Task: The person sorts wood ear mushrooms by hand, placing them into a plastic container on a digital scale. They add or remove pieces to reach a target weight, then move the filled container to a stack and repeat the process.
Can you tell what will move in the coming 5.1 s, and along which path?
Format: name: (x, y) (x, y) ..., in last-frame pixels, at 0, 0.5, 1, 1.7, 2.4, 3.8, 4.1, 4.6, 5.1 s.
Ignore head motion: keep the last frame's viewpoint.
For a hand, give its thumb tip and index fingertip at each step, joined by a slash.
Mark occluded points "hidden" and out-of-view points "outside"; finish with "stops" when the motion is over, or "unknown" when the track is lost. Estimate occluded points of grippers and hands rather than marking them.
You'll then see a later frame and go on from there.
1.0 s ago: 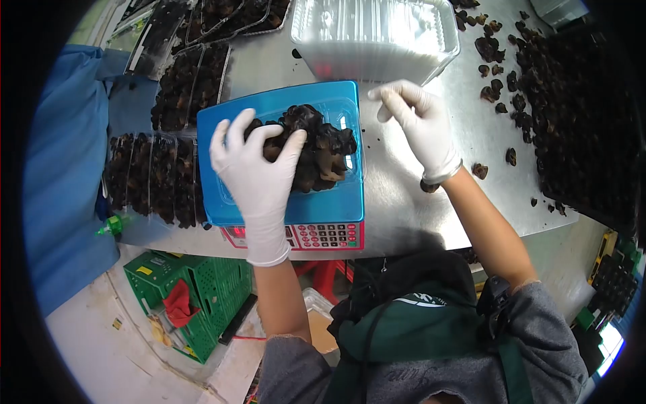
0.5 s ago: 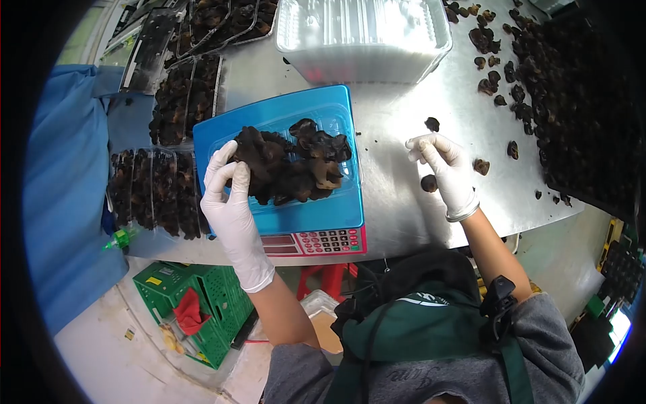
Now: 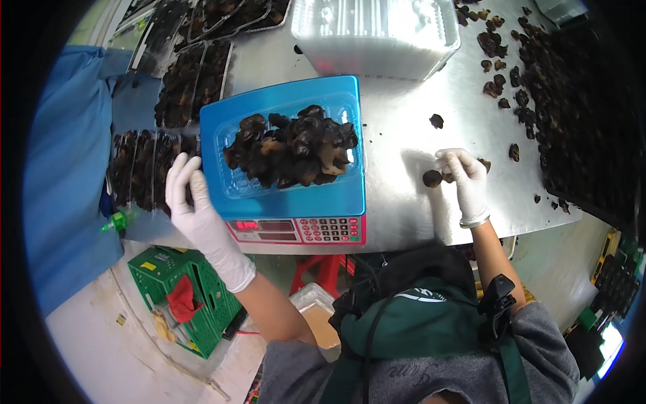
clear plastic tray of mushrooms: (289, 148) (289, 148) (289, 148) (304, 158) stops
small brown mushroom piece: (485, 166) (485, 166) (485, 166) (485, 166) (485, 166) (485, 166) (451, 163) (432, 184) (432, 184)
elongated dark mushroom piece: hidden hidden hidden hidden hidden (523, 155) (473, 163) (450, 171) (450, 171)
handful of dark mushroom pieces: hidden hidden hidden hidden hidden (520, 109) (520, 109) (489, 92) (522, 191)
left hand: (196, 170)/(197, 159) (202, 187)/(201, 177) (248, 217)/(252, 215) (263, 201)/(245, 178) (217, 270)/(193, 260) (445, 188)/(446, 165) (446, 186)/(442, 160) (434, 184)/(427, 161) (459, 180)/(471, 155)
right hand: (448, 155)/(437, 156) (501, 175)/(500, 165) (433, 185)/(435, 175) (365, 181)/(361, 155) (438, 163)/(463, 129) (527, 155)/(542, 142) (485, 182)/(490, 164) (488, 95)/(489, 90) (528, 192)/(532, 185)

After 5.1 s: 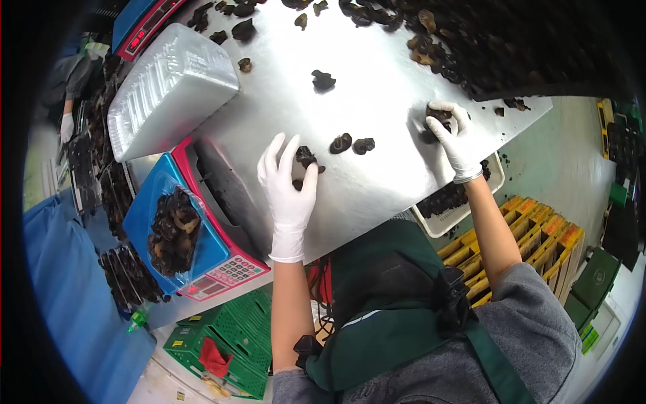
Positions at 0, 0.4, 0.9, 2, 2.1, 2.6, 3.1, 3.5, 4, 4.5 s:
clear plastic tray of mushrooms: (174, 231) (174, 231) (174, 231) (174, 231) (174, 231) (174, 231) (174, 231) (174, 231) (174, 231) (142, 247)
black mushroom piece: (323, 80) (323, 80) (321, 79) (173, 275) (169, 274) (181, 281) (181, 281) (181, 281) (181, 281) (156, 291)
large brown mushroom piece: (363, 145) (417, 133) (307, 221) hidden hidden (163, 312) (288, 257) (229, 180) (145, 98) (145, 98)
left hand: (310, 169)/(300, 137) (341, 143)/(335, 136) (292, 220)/(299, 206) (154, 294)/(146, 284) (155, 290)/(149, 279) (154, 328)/(147, 320) (282, 292)/(252, 270) (187, 321)/(171, 307) (170, 286)/(164, 274) (151, 288)/(148, 284)
right hand: (429, 121)/(432, 109) (444, 114)/(410, 125) (333, 98)/(329, 76) (345, 179)/(338, 179) (344, 185)/(337, 184) (345, 198)/(337, 197) (278, 235)/(263, 249) (204, 185)/(199, 171) (166, 177)/(161, 161) (133, 202)/(131, 192)

